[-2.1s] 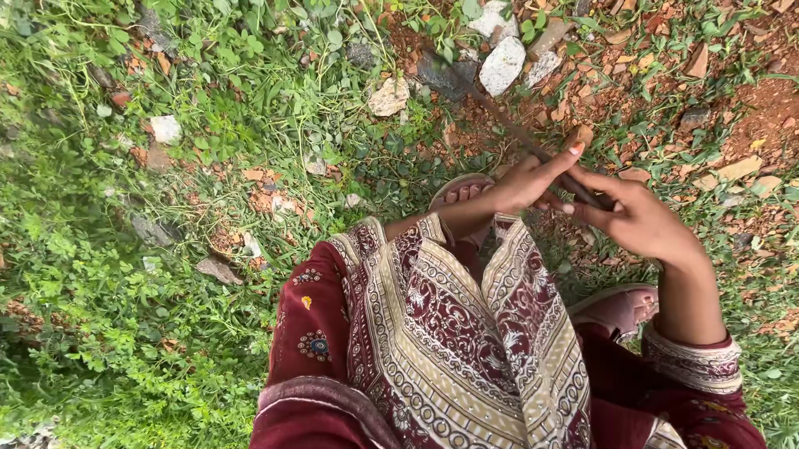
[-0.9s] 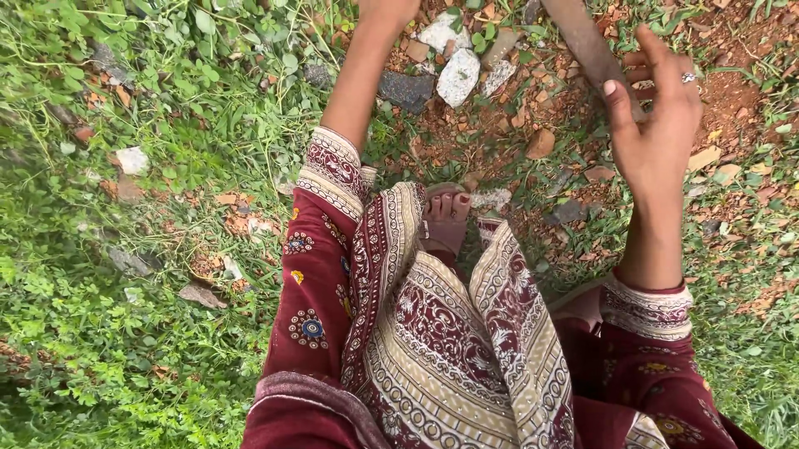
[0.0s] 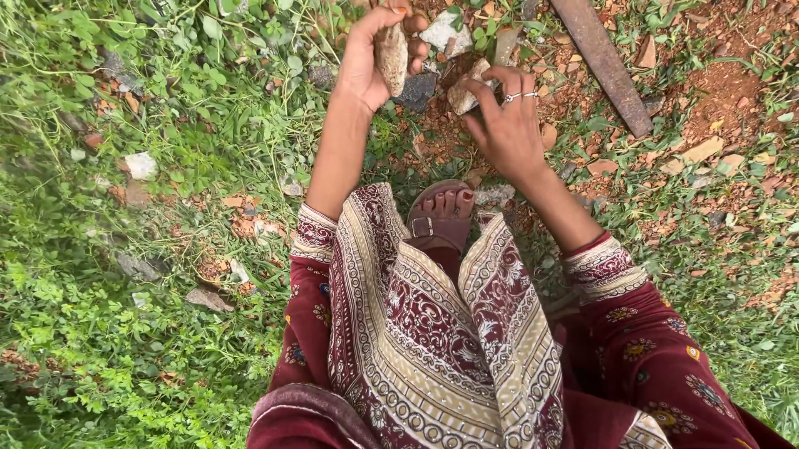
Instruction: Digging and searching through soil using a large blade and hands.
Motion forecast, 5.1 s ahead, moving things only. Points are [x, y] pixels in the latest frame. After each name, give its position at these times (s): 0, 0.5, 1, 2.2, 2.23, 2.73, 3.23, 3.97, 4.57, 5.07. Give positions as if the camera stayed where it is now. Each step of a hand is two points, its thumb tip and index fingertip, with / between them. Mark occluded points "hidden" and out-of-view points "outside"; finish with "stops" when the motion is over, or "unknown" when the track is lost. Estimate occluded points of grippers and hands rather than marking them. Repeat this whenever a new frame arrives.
rounded white stone: [469, 90] [471, 92] [526, 104] hidden hidden hidden hidden hidden hidden hidden
rough tan stone: [392, 56] [426, 98] [462, 123] [461, 116] [467, 113] [501, 123] [480, 179] hidden hidden hidden
left hand: [394, 9]/[408, 13] [453, 52]/[456, 67] [487, 82]/[489, 91] [477, 86]/[482, 82] [479, 86]/[484, 80] [511, 109]/[510, 87] [489, 161]/[476, 163] [451, 88]/[424, 41] [442, 81]/[410, 32] [443, 66]/[411, 18]
right hand: [466, 121]/[470, 78] [479, 115]/[483, 91] [536, 103]/[529, 108] outside outside [516, 130]/[509, 101] [477, 201]/[472, 170] unknown

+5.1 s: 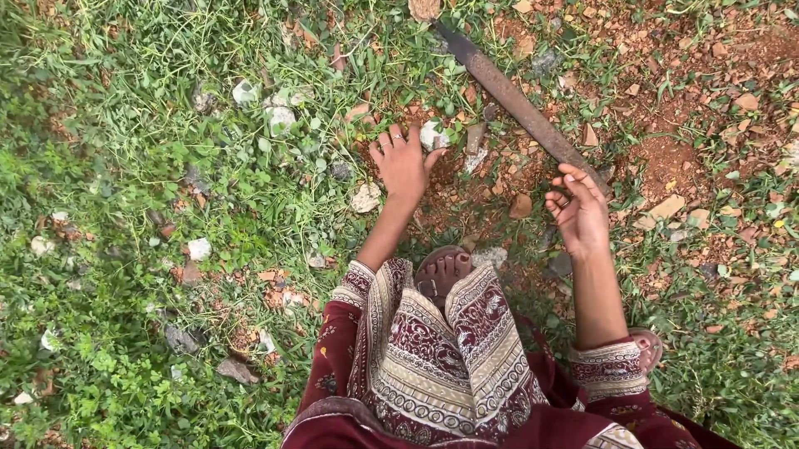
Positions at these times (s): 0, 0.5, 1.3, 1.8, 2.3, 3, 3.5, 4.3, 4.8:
angular white stone with soil-stained underside: [432, 136] [438, 136] [434, 90] [438, 91] [458, 178] [520, 295] hidden hidden hidden
oblong grey-brown stone: [474, 137] [474, 137] [474, 137] [474, 137] [474, 137] [474, 137] [474, 137] [470, 142] [461, 198]
left hand: [440, 153]/[412, 122] [447, 150]/[419, 128] [425, 115]/[397, 91] [421, 120]/[437, 61] [464, 194]/[423, 143] [494, 259]/[504, 253] [450, 125]/[455, 115] [464, 161]/[467, 127] [458, 210]/[463, 194]
right hand: [569, 177]/[564, 168] [573, 177]/[570, 168] [570, 179]/[566, 170] [553, 185]/[547, 176] [493, 195]/[488, 170] [540, 298]/[517, 281] unknown

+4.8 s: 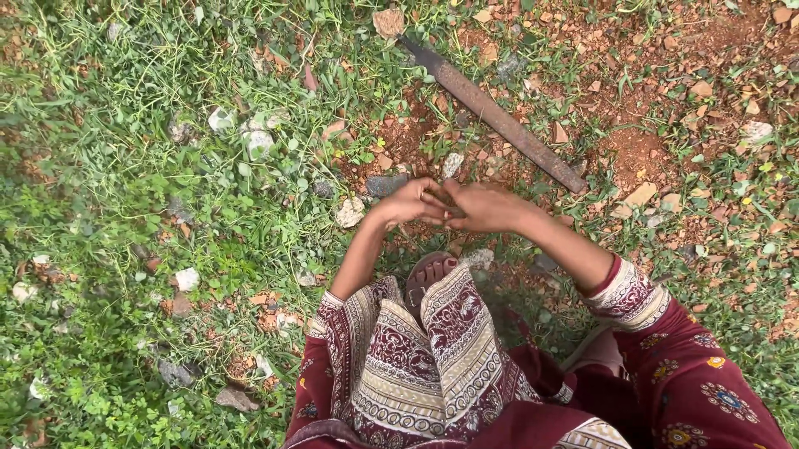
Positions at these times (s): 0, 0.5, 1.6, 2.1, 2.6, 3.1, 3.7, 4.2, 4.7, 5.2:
flat dark grey stone: [386, 186] [391, 172] [388, 187] [387, 181] [456, 259] hidden hidden hidden hidden hidden
left hand: [441, 211]/[444, 195] [392, 195]/[374, 159] [369, 196]/[378, 181] [386, 189]/[373, 185] [423, 249]/[423, 240] [442, 198]/[446, 180] [443, 191]/[447, 182] [443, 187]/[426, 182] [456, 174]/[433, 165] [451, 179]/[436, 178]

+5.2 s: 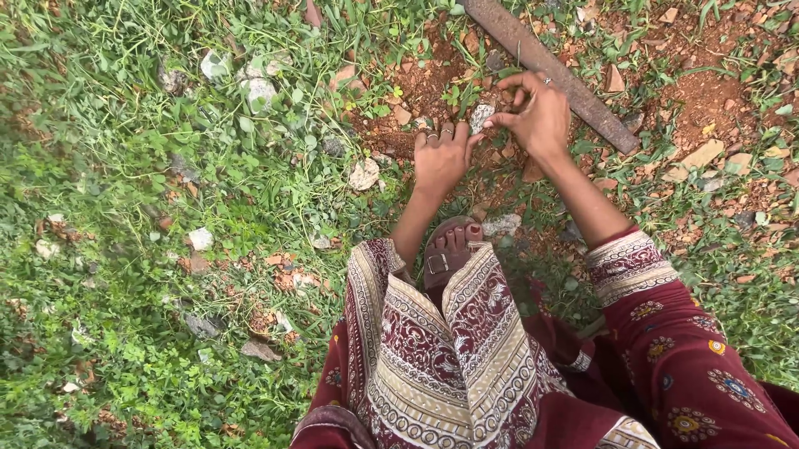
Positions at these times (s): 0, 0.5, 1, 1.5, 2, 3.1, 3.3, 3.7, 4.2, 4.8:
long rusty metal blade: [544, 65] [544, 65] [544, 59] [598, 96] [633, 207] [629, 222] [624, 220] [530, 184] [591, 212] [617, 265]
left hand: [477, 135]/[459, 133] [476, 134]/[462, 133] [481, 136]/[457, 127] [447, 123]/[436, 132] [403, 119]/[402, 132] [585, 170]/[604, 183] [585, 171]/[600, 183] [514, 150]/[539, 161] [555, 198]/[554, 201] [522, 149]/[502, 151]
right hand: [490, 118]/[503, 87] [490, 111]/[504, 82] [536, 91]/[558, 63] [608, 124]/[643, 91] [686, 245]/[674, 196] [640, 254]/[632, 205] [642, 254]/[635, 205] [571, 226]/[562, 180] [617, 259]/[617, 210] [603, 271]/[605, 246]

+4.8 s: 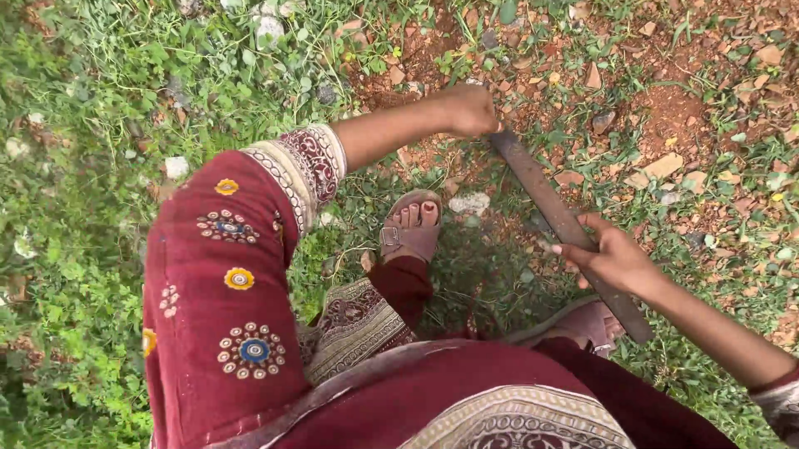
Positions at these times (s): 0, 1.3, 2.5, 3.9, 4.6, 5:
long rusty metal blade: [564, 227] [541, 178] [577, 190] [503, 149] [498, 187] [524, 207]
right hand: [555, 253]/[561, 234] [525, 238]/[518, 227] [536, 369]/[577, 316] [500, 258]/[528, 222] [488, 263]/[505, 267] [530, 274]/[538, 228]

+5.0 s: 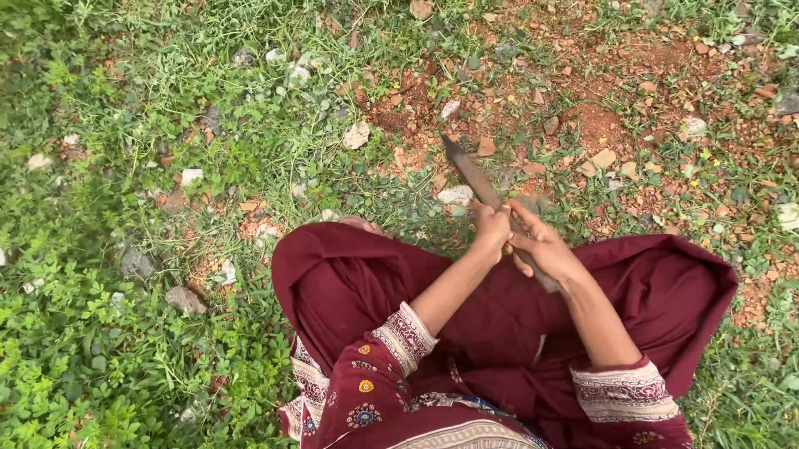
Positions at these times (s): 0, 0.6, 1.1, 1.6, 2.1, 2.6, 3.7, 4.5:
long rusty metal blade: [498, 210] [455, 209] [462, 213] [590, 168] [504, 152] [505, 140] stops
small speckled white stone with brown sides: [449, 110] [449, 110] [449, 110] [449, 110] [449, 110] [449, 109] [507, 184] hidden
left hand: [508, 198]/[507, 202] [466, 204]/[458, 207] [471, 206]/[458, 205] [592, 183]/[580, 168] [499, 162]/[492, 158] [443, 130]/[445, 89] [502, 173]/[504, 171] [366, 141]/[380, 115]
right hand: [511, 233]/[513, 194] [454, 227]/[467, 200] [460, 231]/[475, 204] [560, 213]/[598, 184] [490, 189]/[516, 157] [465, 210]/[474, 182] [491, 193]/[502, 165] [493, 115]/[500, 102]

